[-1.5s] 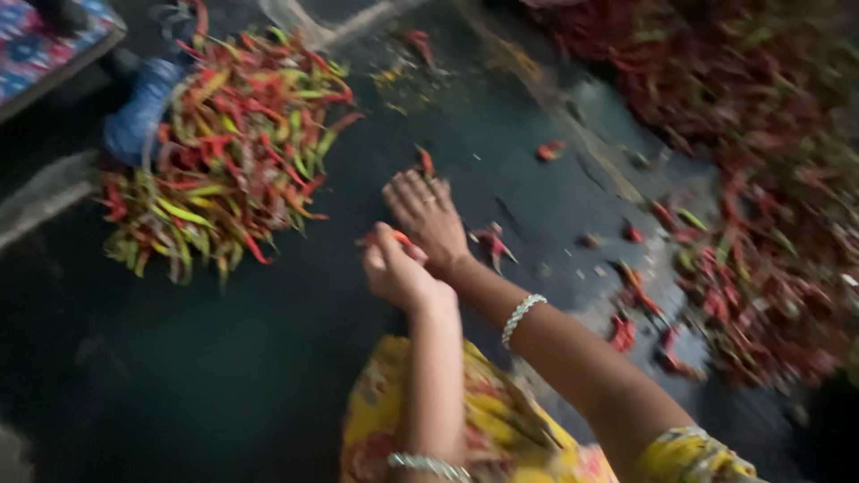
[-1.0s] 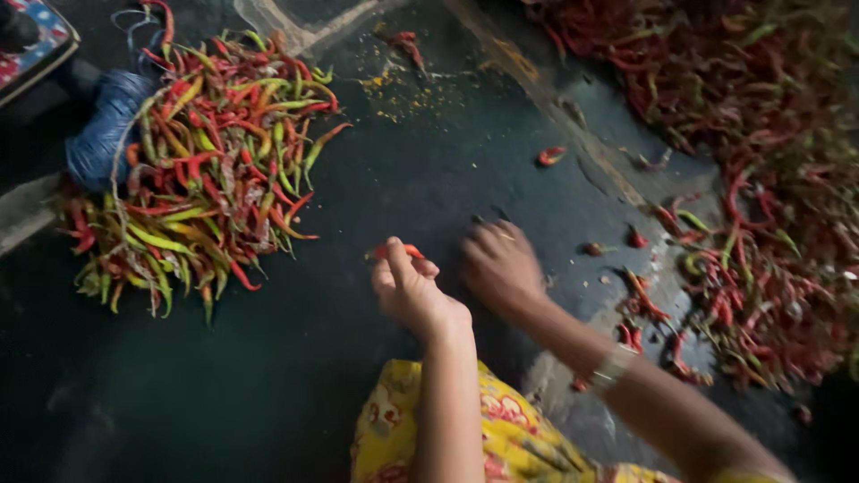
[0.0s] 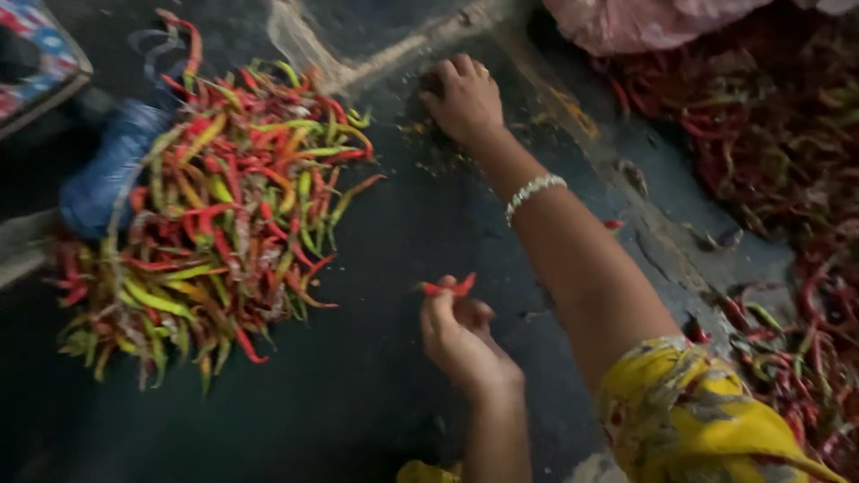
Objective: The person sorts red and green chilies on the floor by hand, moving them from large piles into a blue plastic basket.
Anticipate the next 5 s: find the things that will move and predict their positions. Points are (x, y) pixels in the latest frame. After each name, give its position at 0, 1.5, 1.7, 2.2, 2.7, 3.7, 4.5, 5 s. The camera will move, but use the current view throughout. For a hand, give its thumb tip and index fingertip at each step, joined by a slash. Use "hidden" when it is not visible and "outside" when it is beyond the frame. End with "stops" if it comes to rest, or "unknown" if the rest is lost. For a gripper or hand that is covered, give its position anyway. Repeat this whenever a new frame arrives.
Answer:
small red chilies: (450, 287) (516, 299) (531, 298) (574, 316) hidden hidden hidden hidden
left hand: (441, 293)/(446, 279) (505, 300)/(517, 292) (522, 298)/(529, 290) (572, 313)/(574, 307) outside outside unknown
right hand: (429, 105)/(443, 79) outside/(855, 459) outside outside outside outside outside outside

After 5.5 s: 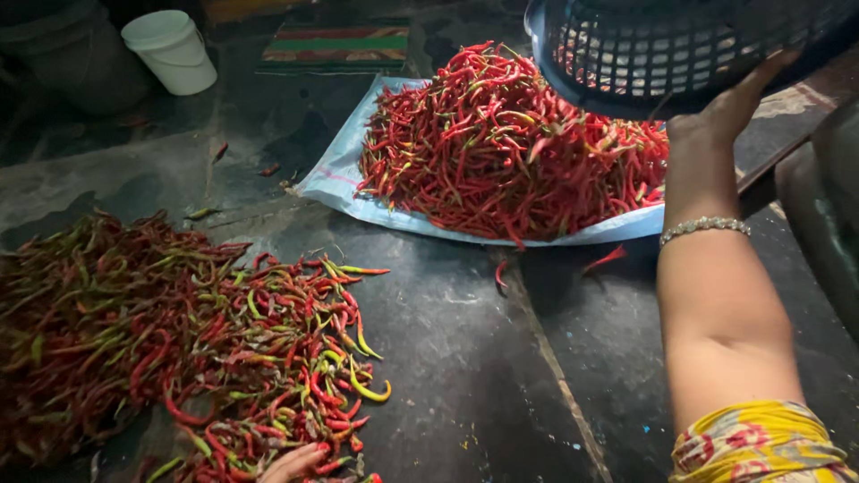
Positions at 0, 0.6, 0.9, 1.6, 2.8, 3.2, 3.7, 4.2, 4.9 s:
blue plastic basket: (685, 51) (419, 286) (494, 332) (461, 386) (551, 356) (546, 357) (527, 350) (529, 335) (513, 329)
large heap of red and green chilies: (201, 349) (201, 349) (201, 349) (201, 349) (201, 349) (201, 349) (201, 349) (201, 349) (224, 324)
short bent red chili: hidden hidden (423, 364) (423, 364) (423, 364) (499, 416) (567, 457) hidden hidden
left hand: (317, 472)/(330, 446) outside outside outside outside outside outside outside outside
right hand: (789, 63)/(753, 27) (548, 393)/(552, 383) (474, 432)/(468, 425) outside/(415, 445) (547, 389)/(548, 382) (505, 372)/(510, 363) (545, 335)/(542, 335) outside/(553, 471) (377, 397)/(405, 369)

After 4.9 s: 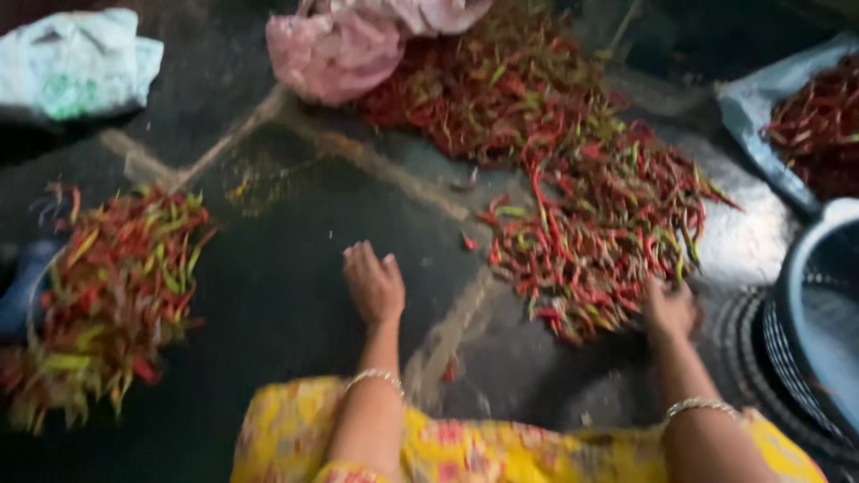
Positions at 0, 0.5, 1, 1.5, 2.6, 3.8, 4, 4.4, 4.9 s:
large heap of red and green chilies: (550, 161) (545, 172) (501, 173) (487, 188) (443, 202) (420, 220) (417, 222) stops
left hand: (386, 258)/(362, 245) (317, 240)/(305, 239) (308, 241)/(289, 242) (323, 243)/(302, 236) (288, 261)/(285, 256) (372, 314)/(359, 290) (384, 285)/(379, 269) (353, 282)/(356, 270) (363, 268)/(370, 257)
right hand: (656, 284)/(676, 286) (535, 256)/(536, 252) (720, 163)/(718, 167) (578, 176)/(572, 183) (624, 100)/(625, 100) (472, 270)/(484, 252) (614, 267)/(625, 273) (617, 160)/(630, 155) (451, 228)/(460, 213)

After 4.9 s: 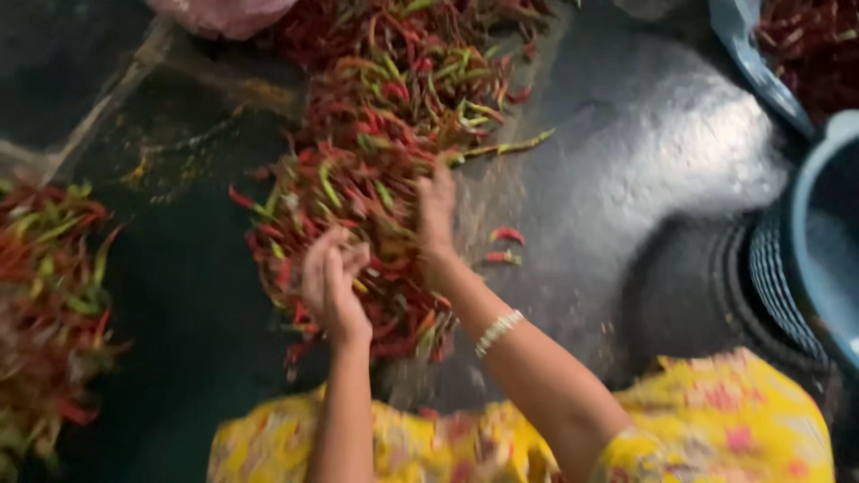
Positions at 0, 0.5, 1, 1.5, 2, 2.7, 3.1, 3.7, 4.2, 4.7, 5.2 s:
brownish green chili: (502, 258) (502, 258) (502, 258) (502, 258) (525, 279) (564, 300) hidden hidden hidden (518, 310) hidden
left hand: (329, 253)/(336, 234) (408, 263)/(404, 251) (369, 314)/(366, 292) (414, 336)/(418, 326) (422, 339)/(434, 316) (458, 343)/(457, 318) (535, 416)/(522, 322) (535, 416)/(528, 324) (544, 430)/(534, 347) (544, 429)/(531, 354) (488, 334)/(473, 322)
right hand: (428, 180)/(436, 158) (582, 234)/(601, 225) (585, 339)/(593, 330) (549, 281)/(520, 248) (520, 295)/(512, 283) (619, 259)/(541, 268) (531, 277)/(465, 299) (520, 285)/(454, 312) (520, 283)/(460, 310) (528, 266)/(497, 290) (515, 259)/(514, 260)

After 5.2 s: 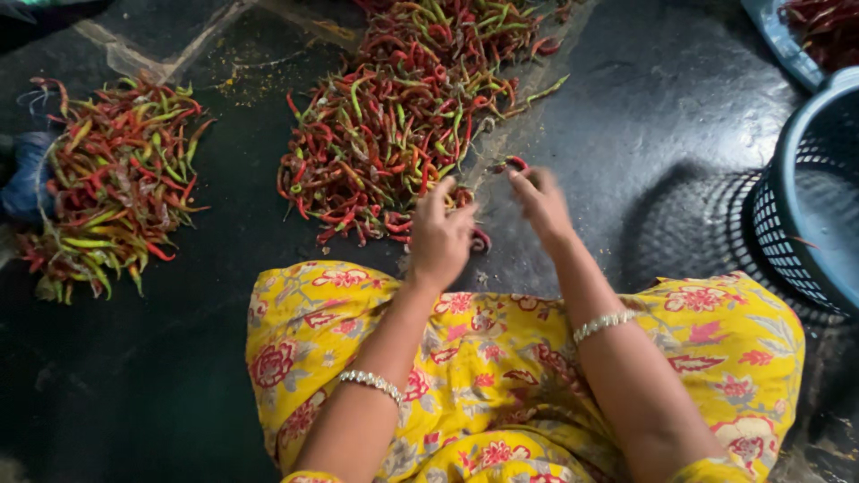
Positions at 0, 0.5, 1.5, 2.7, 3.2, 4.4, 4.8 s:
curved dark red chili: (515, 162) (515, 162) (515, 162) (652, 120) (657, 99) stops
slender green chili: (548, 89) (548, 89) (548, 89) (548, 89) (541, 85) (640, 131) (628, 81)
left hand: (479, 217)/(470, 213) (422, 226)/(423, 210) (455, 206)/(446, 203) (441, 205)/(447, 206) (440, 190)/(441, 190) (453, 221)/(457, 250) (355, 180)/(365, 183)
right hand: (514, 173)/(515, 182) (492, 235)/(494, 223) (602, 165)/(626, 155) (584, 142)/(579, 125) (565, 103)/(563, 102) (613, 146)/(656, 139) (615, 122)/(645, 97)

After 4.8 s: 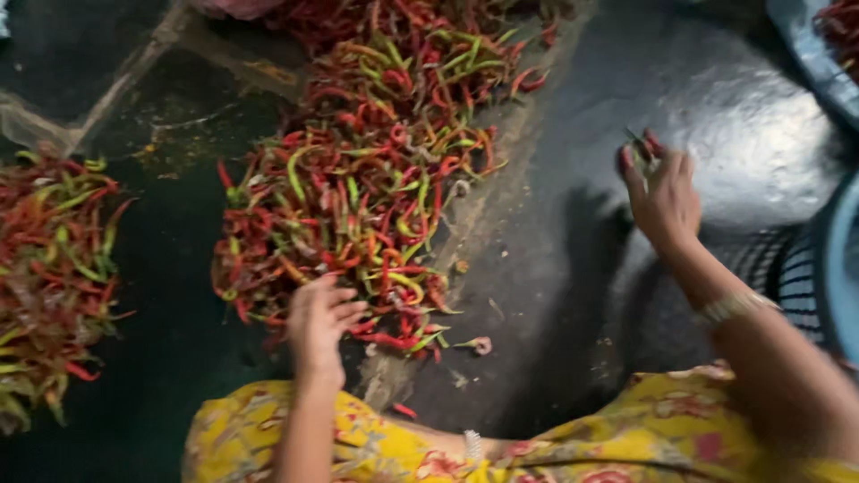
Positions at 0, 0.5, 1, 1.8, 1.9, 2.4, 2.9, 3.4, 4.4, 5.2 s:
slender green chili: (644, 158) (647, 322) (647, 322) (642, 282) (652, 288) (694, 312) (725, 330) stops
left hand: (316, 283)/(330, 277) (394, 309)/(387, 295) (501, 464)/(507, 435) (542, 453)/(526, 434) (541, 455)/(518, 431) (523, 436)/(502, 417) (533, 432)/(520, 418) (552, 442)/(516, 431) (367, 305)/(370, 290) (377, 308)/(384, 298)
right hand: (626, 177)/(662, 148) (500, 331)/(501, 313) (601, 235)/(596, 231) (632, 248)/(623, 214) (626, 247)/(617, 220) (664, 274)/(671, 264) (531, 282)/(520, 259) (518, 309)/(505, 288) (489, 308)/(467, 293) (510, 252)/(500, 229)

